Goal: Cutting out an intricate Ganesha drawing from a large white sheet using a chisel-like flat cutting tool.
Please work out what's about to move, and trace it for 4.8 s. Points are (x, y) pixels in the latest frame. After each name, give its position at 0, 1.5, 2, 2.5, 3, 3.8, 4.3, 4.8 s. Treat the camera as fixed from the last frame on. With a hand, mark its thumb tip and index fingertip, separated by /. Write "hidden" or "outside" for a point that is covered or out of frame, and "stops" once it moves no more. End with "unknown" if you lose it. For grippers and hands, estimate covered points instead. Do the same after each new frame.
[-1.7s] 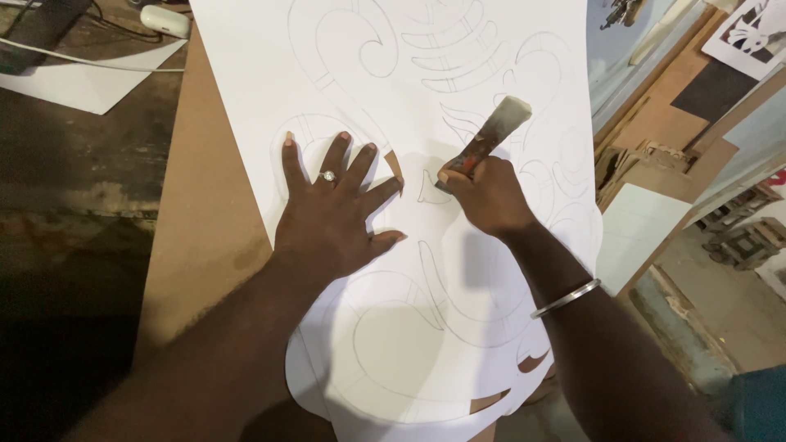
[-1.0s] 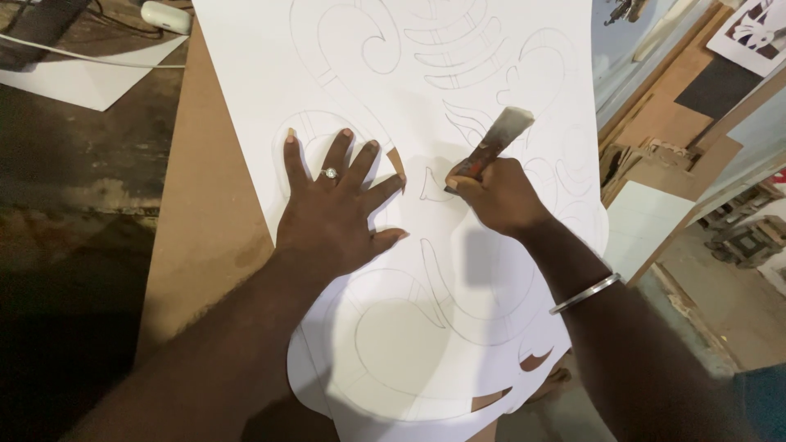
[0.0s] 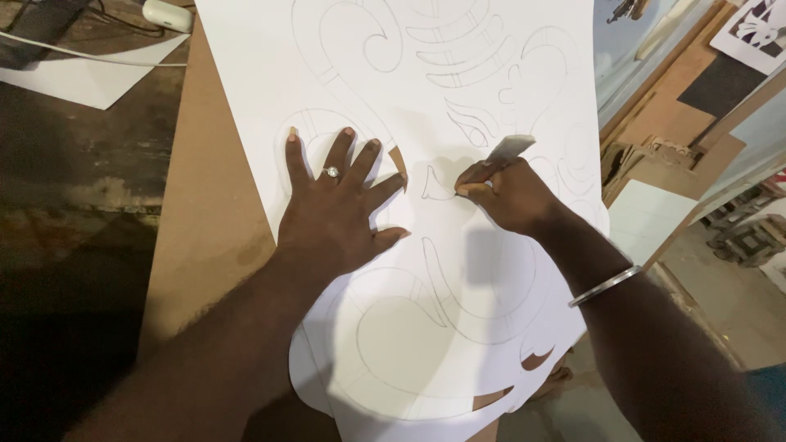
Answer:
large white sheet with Ganesha drawing: (421, 182) (440, 145) (391, 141) (339, 125) (340, 146) (336, 155) stops
flat metal chisel-like cutting tool: (496, 162) hidden hidden (526, 142) (489, 163) (482, 163) (467, 144) (472, 145)
left hand: (403, 234)/(397, 178) (393, 274)/(383, 207) (389, 285)/(405, 245) (408, 269)/(411, 209) stops

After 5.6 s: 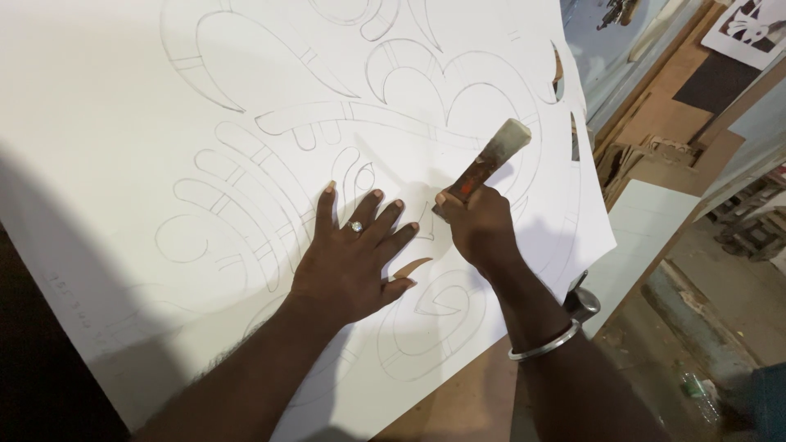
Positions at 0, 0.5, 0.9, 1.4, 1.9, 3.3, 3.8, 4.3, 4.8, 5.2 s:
flat metal chisel-like cutting tool: (481, 168) (486, 175) (488, 184) (491, 193) (490, 199) (489, 211) (480, 203) (474, 190) (483, 197) (489, 206)
right hand: (439, 196)/(440, 205) (443, 202)/(440, 216) (444, 208)/(440, 220) (445, 212)/(442, 224) (444, 217)/(441, 235) (441, 227)/(441, 229) (439, 227)/(445, 230) (435, 224)/(442, 227) (438, 221)/(438, 227) (441, 223)/(440, 236)

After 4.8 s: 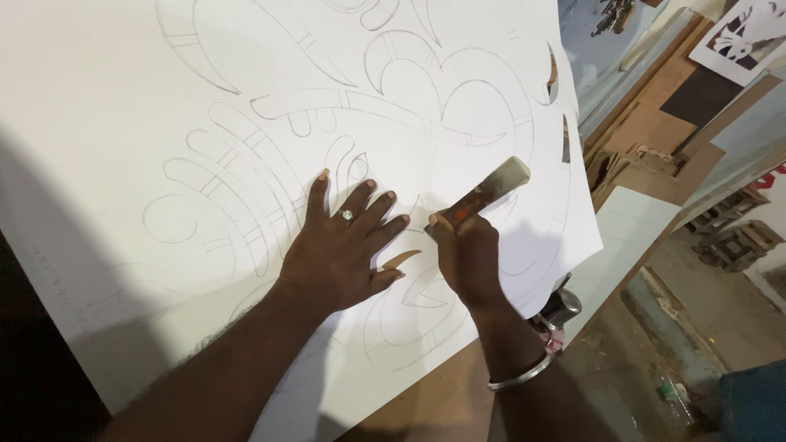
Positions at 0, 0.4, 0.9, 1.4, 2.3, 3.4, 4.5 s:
flat metal chisel-like cutting tool: (479, 196) (485, 206) (483, 206) (492, 220) (487, 219) (504, 260) (509, 264)
left hand: (399, 274)/(401, 216) (399, 273)/(401, 216) (398, 271)/(399, 215) (399, 271)/(400, 211) (413, 249)/(410, 216) (428, 232)/(422, 226) (348, 187)/(344, 144)
right hand: (433, 218)/(433, 225) (437, 220)/(435, 234) (438, 220)/(434, 232) (446, 224)/(436, 234) (440, 224)/(435, 227) (457, 242)/(450, 237) (459, 241)/(455, 237)

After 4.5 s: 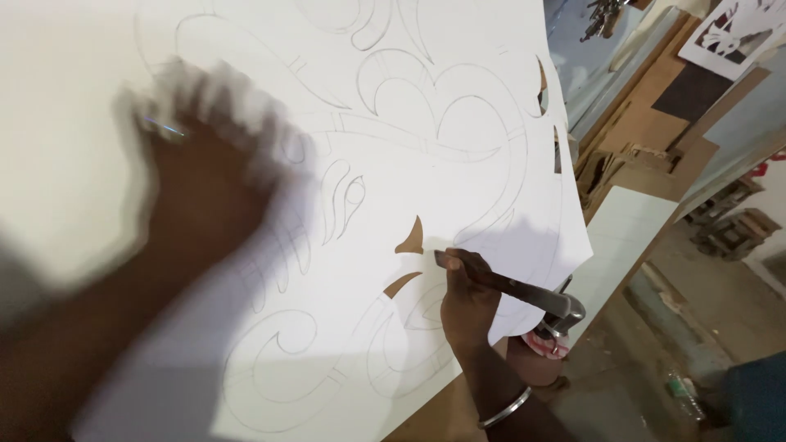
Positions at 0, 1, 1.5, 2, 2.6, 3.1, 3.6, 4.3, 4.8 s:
large white sheet with Ganesha drawing: (322, 190) (318, 205) (318, 205) (314, 203) stops
flat metal chisel-like cutting tool: (504, 282) (473, 228) (457, 224) (456, 217) (461, 216) (467, 218) (473, 227) (473, 237) (473, 245)
left hand: (337, 213)/(332, 170) (399, 274)/(407, 232) (392, 269)/(406, 235) (391, 268)/(405, 236) (392, 268)/(401, 238) stops
right hand: (452, 261)/(448, 257) (426, 246)/(426, 248) (422, 246)/(427, 249) (421, 243)/(425, 245) (420, 242)/(421, 241) (422, 241)/(421, 242) (423, 243)/(425, 246) (424, 247)/(418, 263) (426, 253)/(424, 251)

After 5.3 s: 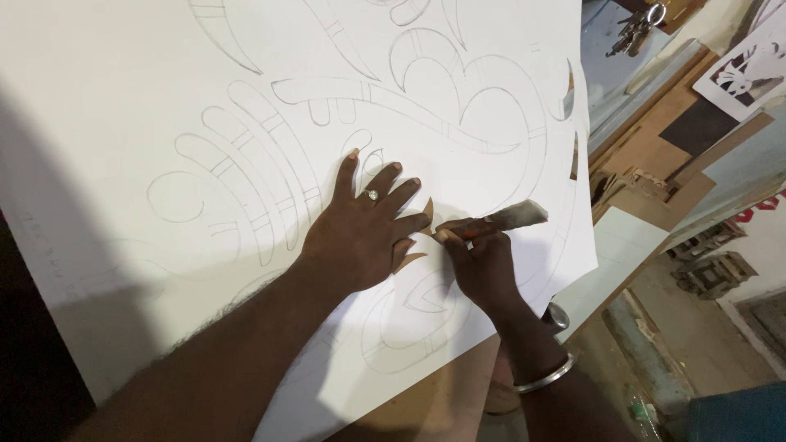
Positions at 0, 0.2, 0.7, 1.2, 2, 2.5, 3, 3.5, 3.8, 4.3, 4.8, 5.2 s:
large white sheet with Ganesha drawing: (339, 168) (340, 168) (344, 171) (338, 163) (361, 151) (357, 142) (397, 156) (391, 145) (389, 148) (389, 149) (387, 153) (382, 152)
flat metal chisel-like cutting tool: (491, 222) (491, 221) (477, 212) (498, 225) (591, 323) (600, 334) (633, 341) (613, 261) (504, 175) (495, 158) (491, 152) (487, 147)
left hand: (415, 250)/(424, 214) (415, 249)/(425, 214) (414, 246)/(425, 214) (411, 244)/(422, 211) (404, 237)/(408, 209) (397, 252)/(413, 209) (367, 233)/(376, 183) (375, 224)/(371, 179) (373, 226)/(375, 177) (374, 228)/(373, 180) (374, 229)/(372, 182) (372, 231)/(368, 185)
right hand: (442, 233)/(441, 233) (443, 233)/(442, 233) (441, 234)/(443, 236) (447, 226)/(445, 223) (573, 298)/(548, 289) (580, 318)/(556, 307) (630, 330)/(624, 321) (574, 242)/(545, 238) (454, 173)/(447, 177) (448, 161)/(437, 171) stops

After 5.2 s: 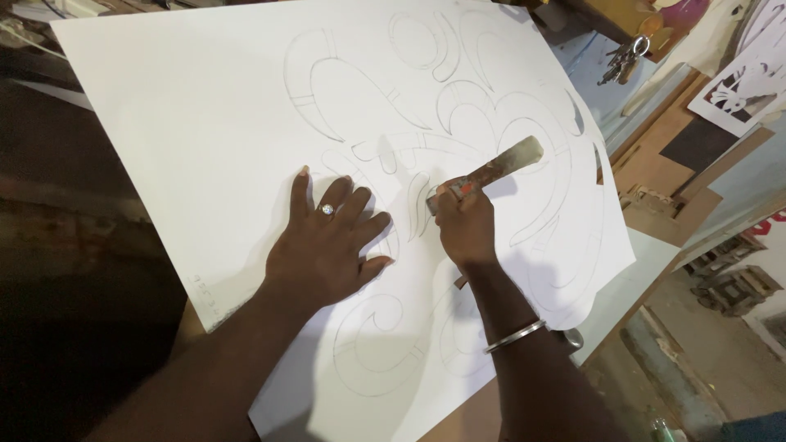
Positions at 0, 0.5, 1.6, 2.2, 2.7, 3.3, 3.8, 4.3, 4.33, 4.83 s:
flat metal chisel-like cutting tool: (488, 174) (486, 177) (479, 184) (478, 190) (479, 195) (480, 201) (479, 207) (481, 214) stops
right hand: (448, 192)/(440, 202) (446, 195)/(440, 210) (443, 204)/(435, 212) (443, 211)/(440, 230) (440, 214)/(434, 229) (439, 217)/(434, 233) (437, 221)/(432, 233) (437, 225)/(429, 231) stops

